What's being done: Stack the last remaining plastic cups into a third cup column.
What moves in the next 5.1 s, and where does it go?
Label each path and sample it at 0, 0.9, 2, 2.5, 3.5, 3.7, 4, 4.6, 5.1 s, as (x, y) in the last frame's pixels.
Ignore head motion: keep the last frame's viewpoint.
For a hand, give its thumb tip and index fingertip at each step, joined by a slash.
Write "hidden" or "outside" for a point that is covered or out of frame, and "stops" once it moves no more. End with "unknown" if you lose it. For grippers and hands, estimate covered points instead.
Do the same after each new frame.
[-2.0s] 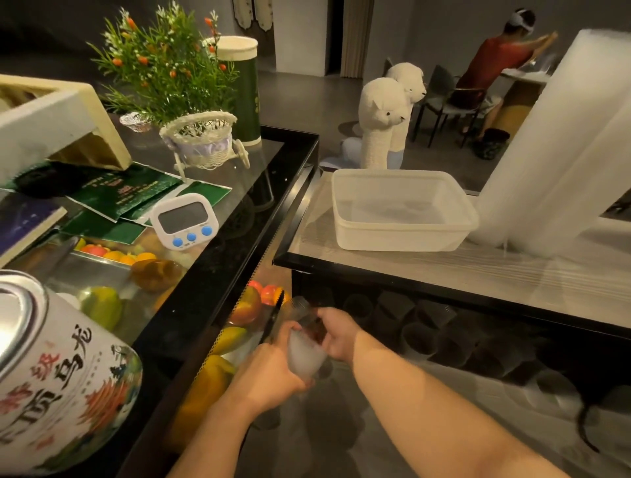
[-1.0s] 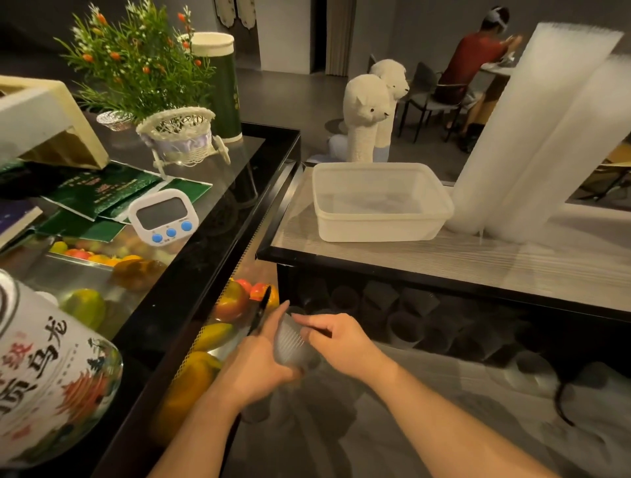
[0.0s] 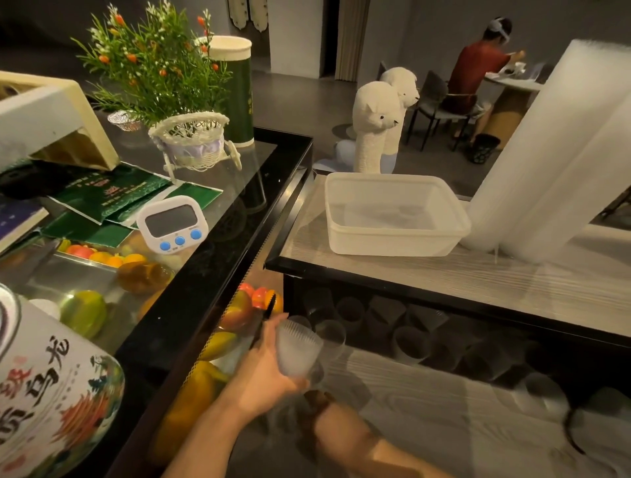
stack of ribbed translucent plastic cups: (297, 348) (311, 363) (290, 351) (308, 354) (294, 353) (298, 358) (309, 363) (302, 353) (286, 349)
clear ribbed plastic cup: (310, 379) (324, 338) hidden hidden hidden hidden hidden hidden hidden
clear ribbed plastic cup: hidden hidden (322, 380) (322, 327) hidden hidden hidden hidden hidden
clear ribbed plastic cup: (330, 338) (330, 338) (330, 338) (331, 339) (333, 341) (344, 352) (353, 331) hidden hidden
clear ribbed plastic cup: (298, 324) (298, 324) (298, 324) (298, 324) (298, 324) (298, 324) (298, 324) (298, 324) (306, 336)
left hand: (312, 383)/(285, 307) (322, 404)/(307, 313) (311, 364)/(273, 317) (324, 388)/(301, 312) (312, 382)/(280, 310) (312, 387)/(283, 311) (314, 403)/(298, 315) (313, 386)/(293, 310) (302, 371)/(264, 310)
right hand: (312, 421)/(308, 409) (332, 332)/(328, 316) (329, 373)/(332, 380) (332, 330)/(334, 342) (333, 367)/(330, 355) (338, 365)/(346, 336) (371, 313)/(357, 314) (326, 309)/(317, 330) (315, 356)/(315, 353)

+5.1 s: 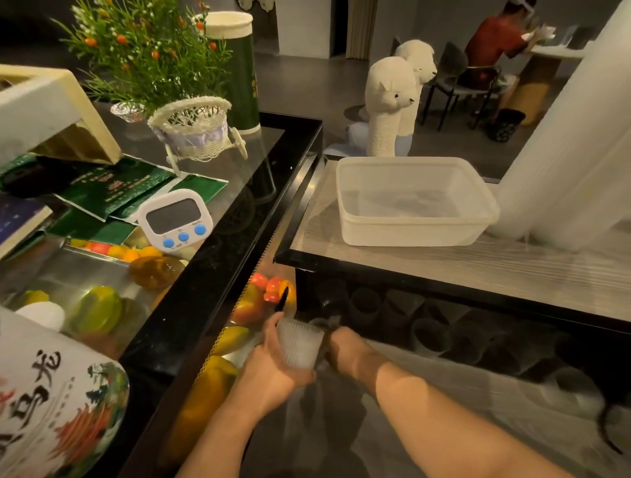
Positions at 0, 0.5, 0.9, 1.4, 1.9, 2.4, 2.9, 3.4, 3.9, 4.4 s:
stack of ribbed translucent plastic cups: (300, 344) (310, 348) (320, 353) (327, 356) (302, 324) (304, 325) (314, 335) (322, 348) (331, 352) (325, 349)
clear ribbed plastic cup: (320, 330) (374, 347) (374, 324) (347, 332) hidden hidden hidden hidden hidden hidden
clear ribbed plastic cup: hidden hidden hidden hidden hidden hidden (366, 370) (354, 317) (349, 321) hidden
left hand: (317, 367)/(276, 305) (324, 385)/(296, 307) (326, 392)/(313, 308) (337, 395)/(327, 308) (321, 357)/(285, 282) (319, 360)/(283, 284) (325, 374)/(300, 291) (329, 380)/(315, 296) (336, 388)/(328, 304) (329, 382)/(318, 301)
right hand: (330, 350)/(330, 346) (363, 349)/(380, 357) (380, 301)/(368, 291) (361, 348)/(343, 335) (330, 298)/(321, 304) (308, 372)/(311, 364) (349, 386)/(359, 327) (359, 308)/(349, 324) (350, 308)/(340, 328) (328, 331)/(326, 333)

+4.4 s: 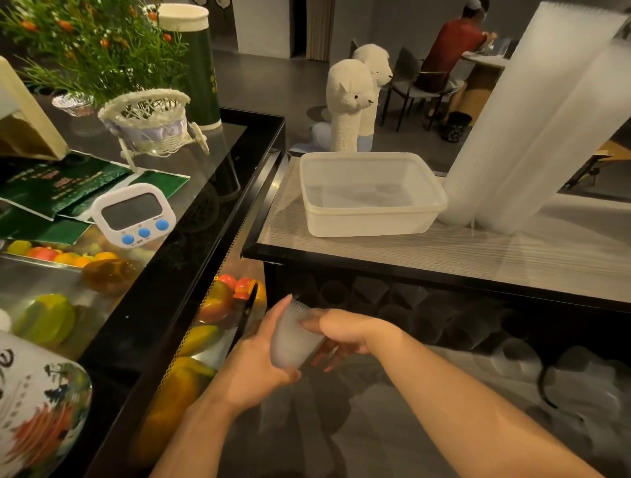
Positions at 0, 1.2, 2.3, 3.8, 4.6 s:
stack of ribbed translucent plastic cups: (295, 337) (281, 331) (417, 414) outside outside
clear ribbed plastic cup: hidden (306, 298) (471, 397) hidden hidden
left hand: (300, 370)/(287, 292) (290, 366)/(263, 285) (413, 468)/(418, 348) outside outside/(621, 415)
right hand: (297, 321)/(296, 324) (305, 300)/(304, 296) (491, 400)/(492, 377) outside outside

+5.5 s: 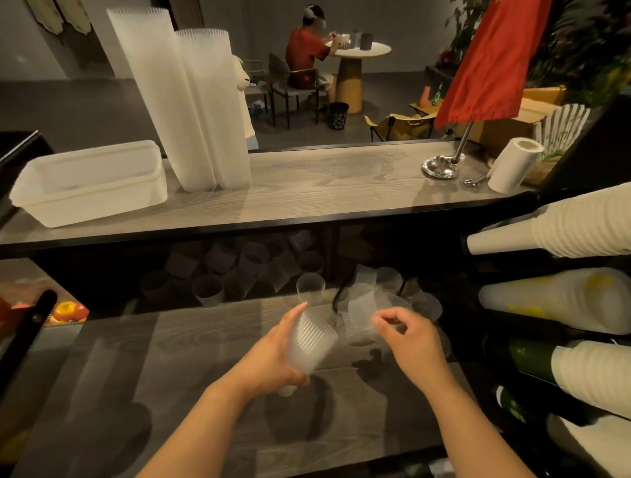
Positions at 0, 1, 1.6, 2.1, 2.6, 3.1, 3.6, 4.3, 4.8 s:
stack of ribbed translucent plastic cups: (311, 342) (313, 339) (311, 340) (305, 336) (324, 333) (330, 327) (331, 329) stops
clear ribbed plastic cup: (366, 314) (323, 313) hidden hidden hidden hidden hidden hidden hidden
clear ribbed plastic cup: hidden hidden (377, 313) (379, 323) (350, 292) (341, 293) hidden hidden hidden
clear ribbed plastic cup: hidden hidden hidden hidden hidden hidden hidden (395, 332) (396, 347)
left hand: (310, 383)/(307, 298) (314, 377)/(309, 290) (314, 381)/(305, 296) (308, 377)/(298, 292) (326, 373)/(318, 286) (335, 363)/(321, 277) (335, 368)/(321, 282) (329, 372)/(316, 284) (330, 376)/(323, 289)
right hand: (374, 319)/(374, 322) (333, 304)/(327, 301) (369, 316)/(369, 301) (386, 333)/(383, 323) (358, 287)/(368, 274) (351, 288)/(353, 279) (354, 305)/(346, 294) (382, 348)/(387, 332) (402, 344)/(402, 334)

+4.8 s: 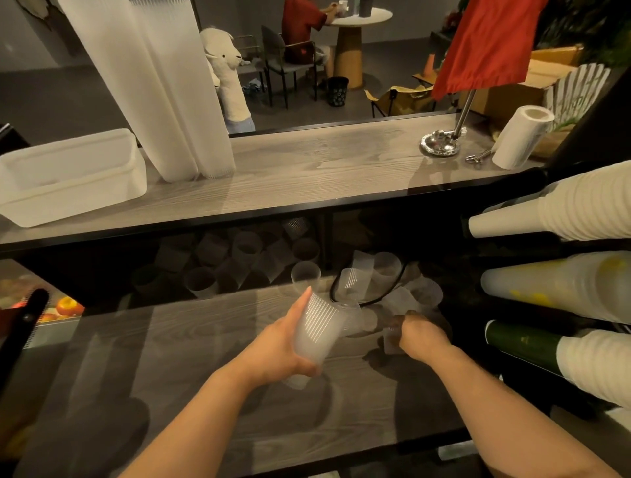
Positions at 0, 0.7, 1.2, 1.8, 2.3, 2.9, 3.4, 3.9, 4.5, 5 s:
stack of ribbed translucent plastic cups: (318, 328) (326, 329) (328, 327) (336, 316) (327, 311) (331, 311) (299, 310) (270, 307) (283, 301) (299, 299)
clear ribbed plastic cup: (393, 336) (388, 300) (366, 292) hidden hidden hidden hidden hidden hidden hidden
clear ribbed plastic cup: hidden hidden hidden hidden (424, 334) (363, 273) hidden hidden hidden hidden
clear ribbed plastic cup: hidden hidden hidden hidden hidden hidden hidden (343, 307) (336, 276) (327, 275)
left hand: (321, 372)/(311, 282) (325, 373)/(319, 284) (329, 367)/(327, 278) (329, 358)/(331, 274) (322, 353)/(317, 270) (325, 354)/(324, 267) (301, 351)/(290, 266) (270, 348)/(255, 269) (277, 347)/(269, 266) (291, 342)/(293, 261)
right hand: (399, 333)/(400, 322) (413, 286)/(397, 279) (372, 284)/(360, 291) (372, 286)/(367, 295) (419, 342)/(419, 339) (378, 268)/(369, 277) (314, 287)/(299, 270) (329, 311)/(345, 294) (350, 272)/(344, 269) (331, 269)/(322, 266)

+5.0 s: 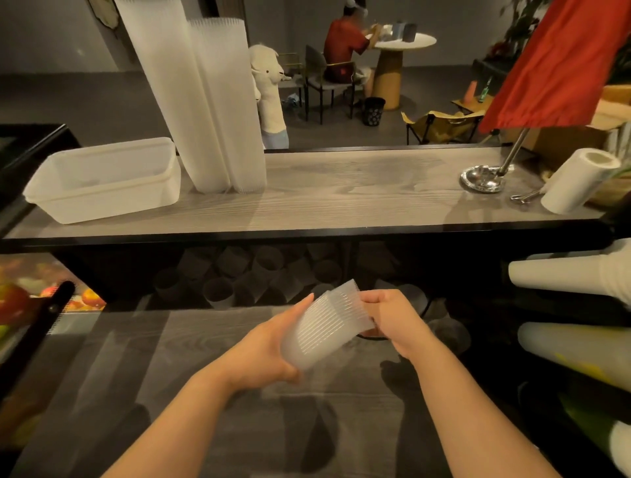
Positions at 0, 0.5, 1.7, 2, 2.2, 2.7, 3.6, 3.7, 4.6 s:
stack of ribbed translucent plastic cups: (317, 332) (324, 326) (304, 339) (303, 332) (308, 327) (310, 317) (315, 325) (314, 325) (321, 309)
clear ribbed plastic cup: hidden (382, 311) (336, 308) hidden hidden hidden hidden hidden hidden
clear ribbed plastic cup: hidden hidden hidden hidden hidden (370, 316) (353, 289) (350, 289) hidden
left hand: (304, 379)/(315, 291) (307, 373)/(317, 289) (290, 393)/(297, 301) (291, 381)/(296, 295) (297, 376)/(296, 294) (302, 361)/(297, 288) (301, 372)/(308, 294) (303, 372)/(307, 292) (310, 355)/(308, 282)
right hand: (353, 302)/(344, 297) (397, 297)/(402, 290) (354, 304)/(354, 291) (336, 312)/(330, 291) (338, 305)/(334, 283) (375, 326)/(380, 299) (374, 283)/(365, 283) (372, 285)/(364, 283) (427, 348)/(443, 334)

